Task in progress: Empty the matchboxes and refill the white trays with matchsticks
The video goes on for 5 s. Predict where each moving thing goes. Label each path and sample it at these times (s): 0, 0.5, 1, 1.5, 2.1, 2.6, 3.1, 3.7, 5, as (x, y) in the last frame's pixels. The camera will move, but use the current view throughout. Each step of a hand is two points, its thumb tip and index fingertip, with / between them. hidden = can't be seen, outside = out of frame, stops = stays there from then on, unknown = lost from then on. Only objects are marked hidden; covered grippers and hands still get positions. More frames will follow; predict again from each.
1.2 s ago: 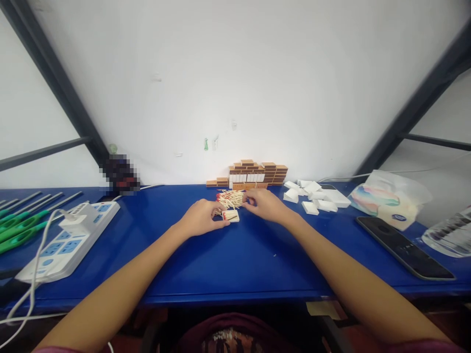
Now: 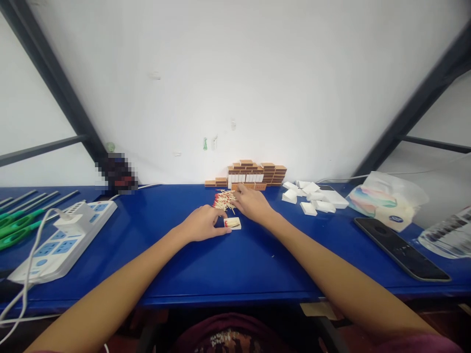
red-tipped matchstick: hidden (235, 192) (237, 198) (230, 216) (230, 217) (230, 217) (230, 218) (230, 219) hidden
right hand: (232, 201)/(236, 198) (237, 197)/(240, 200) (239, 198)/(243, 203) (229, 218)/(235, 222) (232, 219)/(234, 221) (235, 222)/(235, 223) (234, 221)/(235, 222) (234, 219)/(235, 221) (248, 184)/(253, 196)

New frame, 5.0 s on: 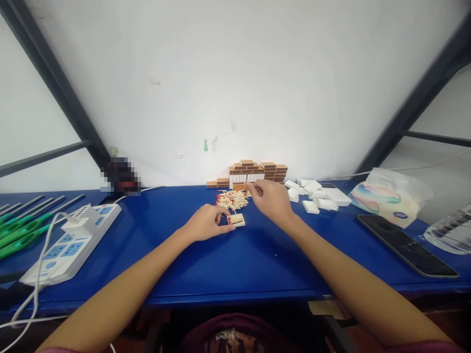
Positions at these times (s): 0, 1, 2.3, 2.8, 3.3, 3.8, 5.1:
left hand: (238, 231)/(231, 222) (235, 234)/(229, 225) (228, 225)/(223, 219) (230, 228)/(223, 222) stops
right hand: (249, 185)/(255, 196) (240, 209)/(237, 207) (239, 210)/(241, 212) (234, 217)/(234, 220) (233, 218)/(235, 220) (234, 217)/(236, 219) (236, 211)/(239, 216)

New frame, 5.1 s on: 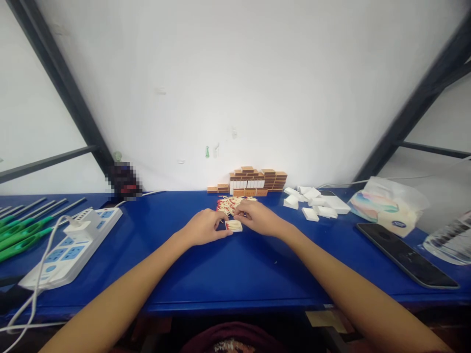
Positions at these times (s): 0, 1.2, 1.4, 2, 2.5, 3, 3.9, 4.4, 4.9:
right hand: (236, 216)/(239, 221) (234, 214)/(237, 214) (232, 213)/(233, 213) (231, 210)/(234, 212) (240, 209)/(241, 211) (238, 224)/(237, 225) (233, 227)/(233, 228) (232, 226)/(232, 228) (243, 218)/(244, 218)

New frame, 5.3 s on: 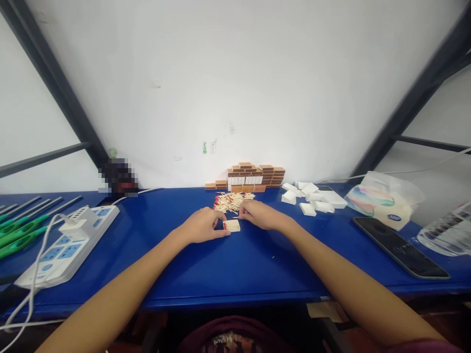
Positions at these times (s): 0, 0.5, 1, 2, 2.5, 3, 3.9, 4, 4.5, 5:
right hand: (241, 215)/(243, 219) (236, 224)/(236, 226) (234, 219)/(237, 221) (248, 205)/(251, 208) (238, 216)/(244, 220) (235, 224)/(237, 228) (240, 206)/(245, 212) (235, 209)/(241, 214) (236, 211)/(239, 213) (231, 222)/(233, 224)

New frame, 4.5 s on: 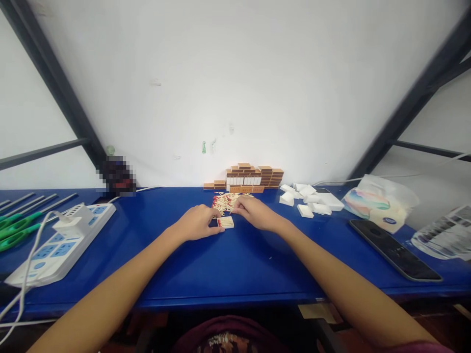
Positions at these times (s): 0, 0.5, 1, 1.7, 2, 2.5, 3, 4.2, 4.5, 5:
right hand: (234, 211)/(237, 213) (229, 222)/(231, 224) (238, 210)/(239, 213) (235, 212)/(230, 213) (235, 212)/(234, 215) (231, 213)/(231, 216) (227, 219)/(227, 221) (235, 208)/(238, 210) (231, 216)/(234, 218) (231, 220)/(232, 220)

